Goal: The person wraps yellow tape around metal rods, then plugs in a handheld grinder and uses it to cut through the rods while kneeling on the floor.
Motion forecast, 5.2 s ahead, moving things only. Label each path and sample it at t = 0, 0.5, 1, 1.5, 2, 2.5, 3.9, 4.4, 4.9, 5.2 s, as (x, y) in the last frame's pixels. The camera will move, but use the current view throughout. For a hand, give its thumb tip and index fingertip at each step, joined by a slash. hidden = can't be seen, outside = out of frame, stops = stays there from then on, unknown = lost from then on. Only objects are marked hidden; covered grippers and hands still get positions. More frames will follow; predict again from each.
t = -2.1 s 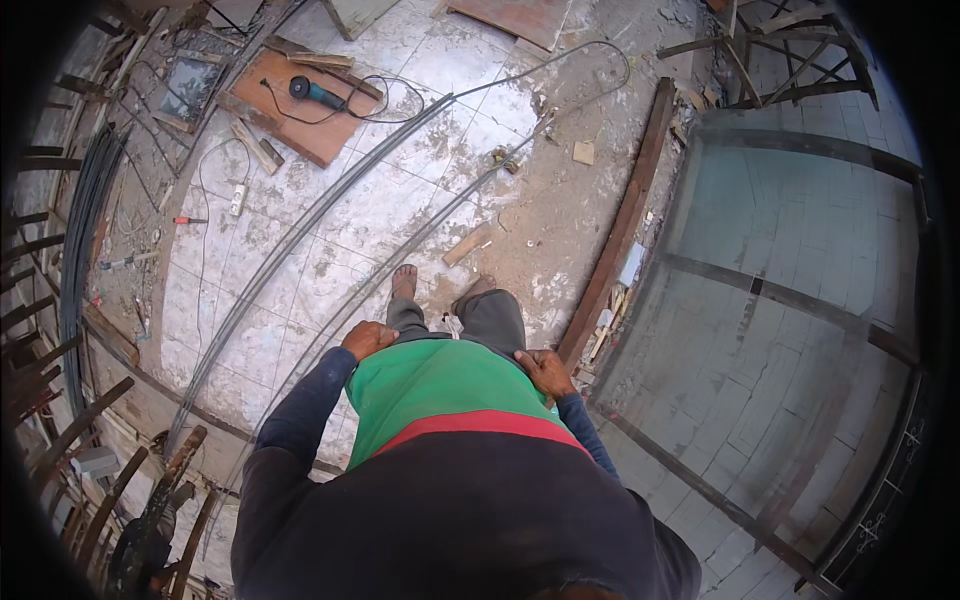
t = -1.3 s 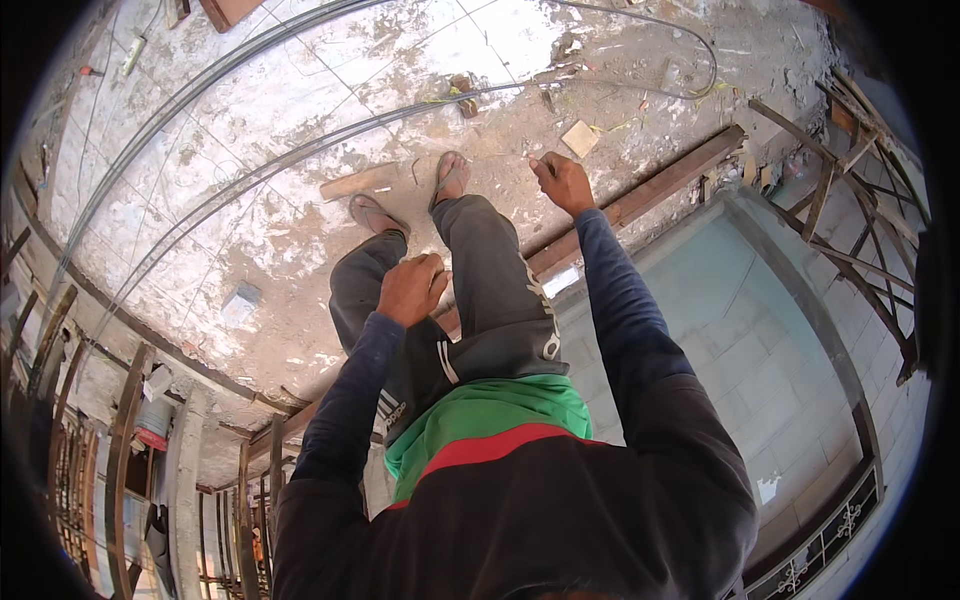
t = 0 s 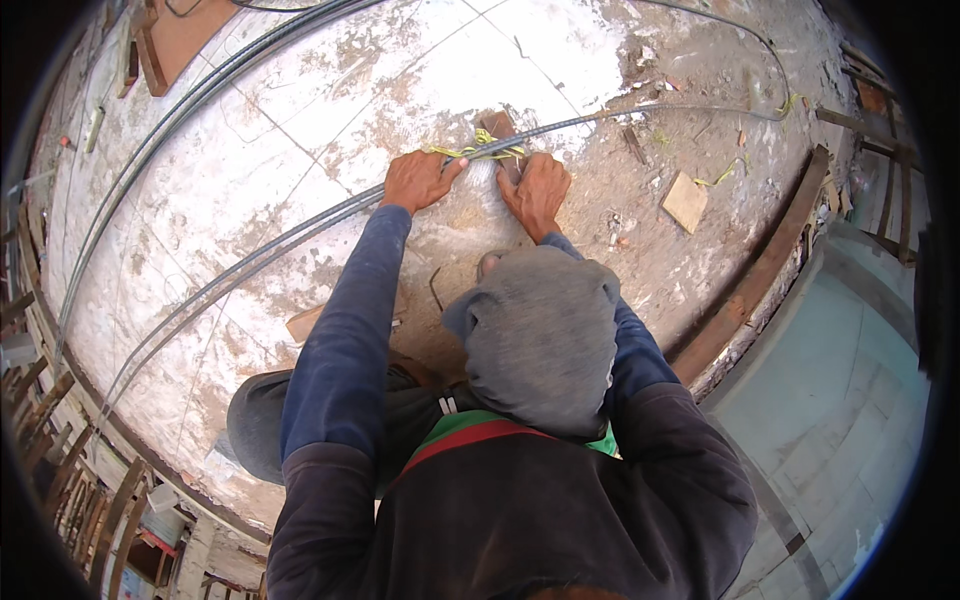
small white chalk-like shard: hidden hidden hidden (527, 42) (563, 107) (544, 143) (536, 142) (540, 148) (536, 137) (531, 135)
right hand: (502, 174)/(527, 167) (511, 166)/(536, 160) (512, 174)/(535, 163) (520, 48)/(542, 31) (563, 112)/(558, 109) (548, 150)/(552, 141) (541, 144)/(548, 139) (546, 152)/(553, 146) (538, 137)/(550, 133) (529, 132)/(545, 131)

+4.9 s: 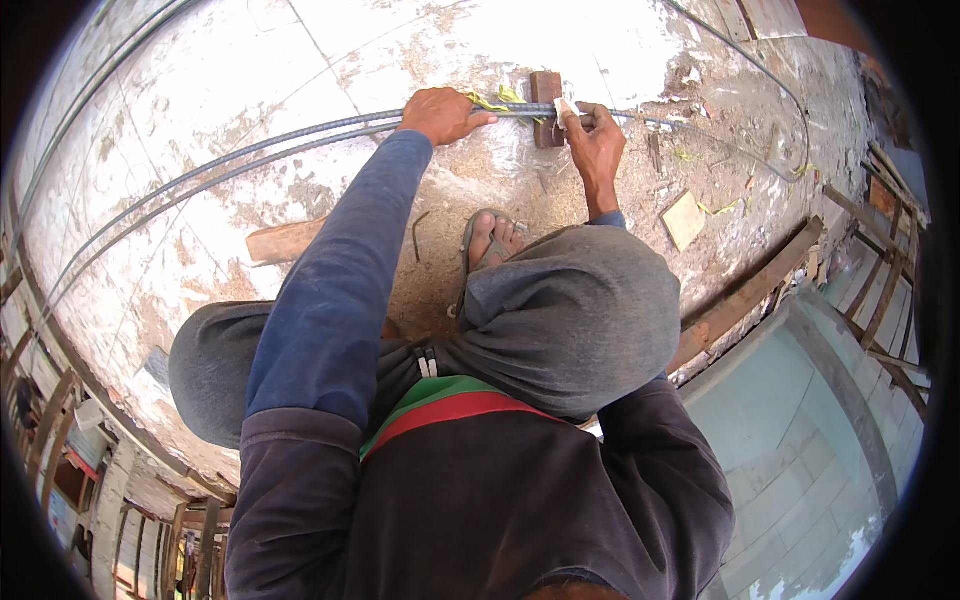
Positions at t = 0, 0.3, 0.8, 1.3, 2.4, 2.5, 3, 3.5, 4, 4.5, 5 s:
long bent steel rod: (435, 114) (434, 116) (438, 112) (144, 144) stops
shorter steel rod: (255, 165) (256, 165) (264, 159) (96, 270) stops
small white chalk-like shard: (566, 111) (561, 107) (578, 120) (560, 81) (463, 12) (468, 15) hidden hidden hidden hidden hidden
left hand: (497, 121)/(453, 127) (496, 121)/(452, 125) (500, 118)/(458, 125) (293, 35)/(270, 32) (216, 90)/(162, 94) (217, 88)/(162, 93) (203, 83)/(149, 99) (176, 72)/(130, 120) (175, 66)/(138, 106) (176, 63)/(147, 101) (177, 68)/(148, 102)
right hand: (569, 111)/(579, 111) (562, 104)/(576, 108) (584, 123)/(590, 120) (569, 82)/(572, 72) (435, 62)/(457, 13) (438, 64)/(459, 14) outside unknown

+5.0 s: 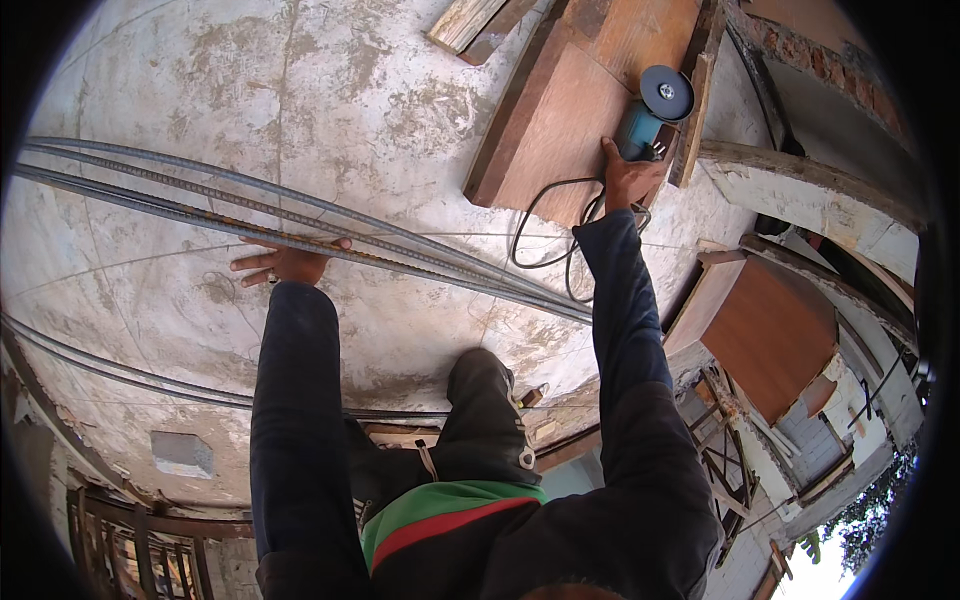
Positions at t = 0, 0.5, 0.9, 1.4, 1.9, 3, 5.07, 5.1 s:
teal angle grinder with cord: (646, 124) (653, 136) (640, 122) (633, 110) (630, 112) (644, 105) stops
left hand: (347, 239)/(271, 213) (354, 242)/(291, 219) (342, 242)/(276, 220) (336, 239)/(274, 213) (327, 238)/(292, 212) (348, 239)/(284, 201) (357, 229)/(254, 234) (357, 229)/(254, 232)
right hand: (606, 138)/(651, 157) (636, 152)/(649, 152) (601, 138)/(640, 156) (599, 140)/(633, 141) (591, 145)/(611, 135) (643, 187)/(652, 184) outside outside

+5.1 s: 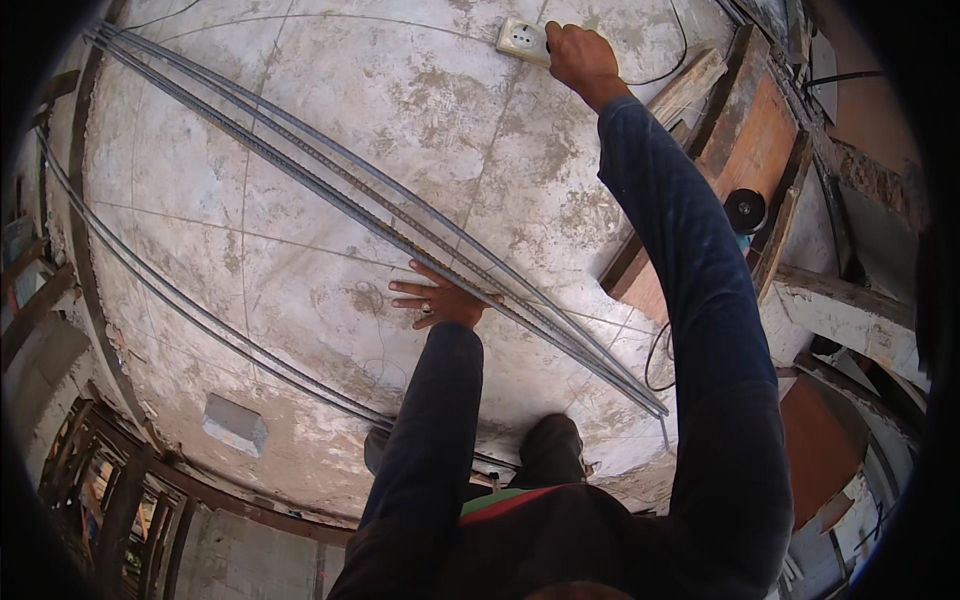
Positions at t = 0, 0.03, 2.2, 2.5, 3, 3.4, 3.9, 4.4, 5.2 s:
teal angle grinder with cord: (742, 225) (742, 225) hidden (677, 549) (641, 598) (632, 551) (625, 557) (615, 571) (626, 525)
left hand: (499, 290)/(409, 264) (499, 289)/(409, 263) (509, 418)/(499, 393) outside outside (567, 571)/(595, 552) (572, 564)/(592, 552) (573, 566)/(592, 555) (579, 535)/(597, 518)
right hand: (556, 46)/(558, 42) (558, 46)/(559, 40) (690, 557)/(710, 539) (641, 598)/(649, 584) outside outside/(617, 590) (620, 589)/(614, 580) (611, 594)/(620, 573) (630, 547)/(633, 526)

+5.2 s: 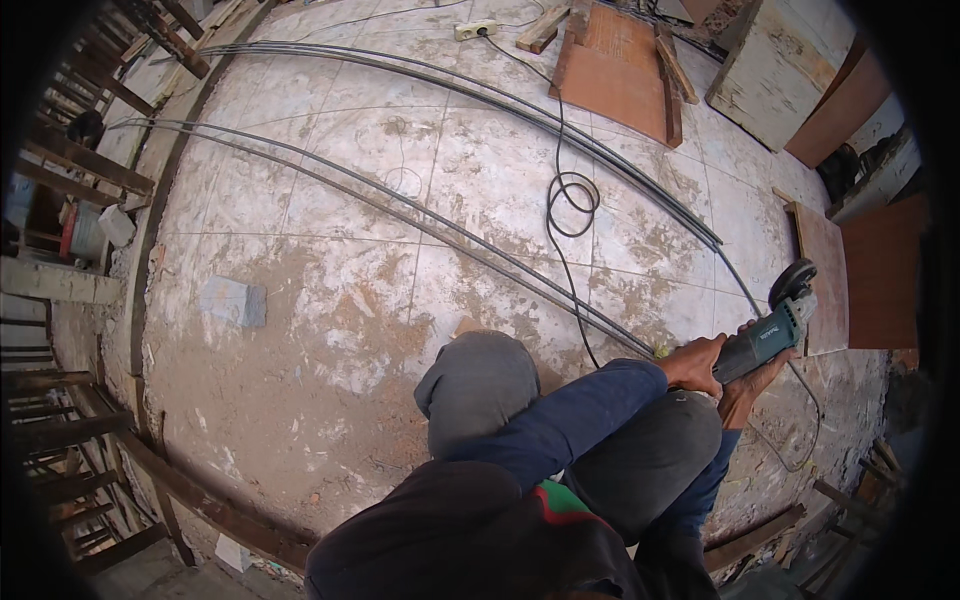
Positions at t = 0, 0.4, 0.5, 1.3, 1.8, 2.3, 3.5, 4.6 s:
teal angle grinder with cord: (766, 333) (752, 335) (749, 340) (758, 422) (693, 419) (699, 436) (689, 412) (700, 400)
long bent steel rod: (480, 244) (480, 244) (480, 244) (480, 244) (614, 328) (610, 324) (577, 305) (589, 306)
shorter steel rod: (360, 196) (360, 196) (360, 196) (360, 196) (496, 274) (489, 276) (506, 237) (506, 237)
left hand: (715, 390)/(722, 346) (711, 387)/(709, 354) (710, 390)/(708, 358) (571, 397)/(567, 380) (612, 347)/(623, 338) (602, 346)/(608, 346) (600, 319)/(585, 313) (607, 322)/(595, 317)
right hand: (796, 351)/(772, 316) (770, 333)/(752, 330) (751, 326)/(746, 335) (761, 419)/(758, 413) (680, 430)/(696, 421) (691, 437)/(704, 431) (675, 425)/(696, 411) (684, 419)/(705, 403)

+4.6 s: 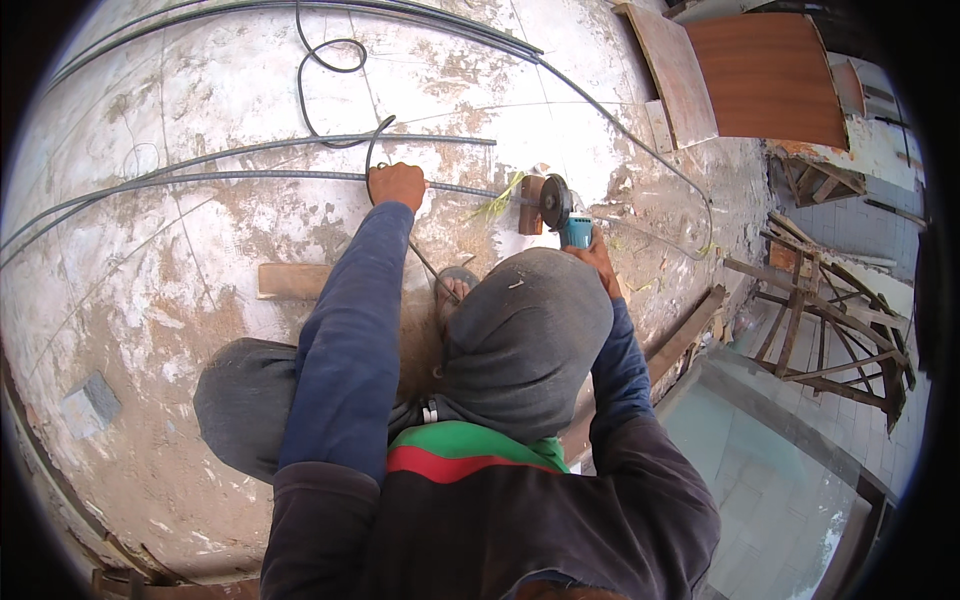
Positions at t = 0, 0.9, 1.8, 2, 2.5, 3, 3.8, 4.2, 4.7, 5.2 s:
teal angle grinder with cord: (573, 226) (563, 258) (571, 246) stops
right hand: (564, 253)/(580, 227) (556, 270)/(572, 245) (559, 259)/(568, 246) (559, 253)/(568, 240) (557, 252)/(583, 226) (560, 254)/(585, 222) (561, 253)/(586, 217) (563, 262)/(586, 224) (563, 263)/(587, 228) (560, 255)/(585, 220)

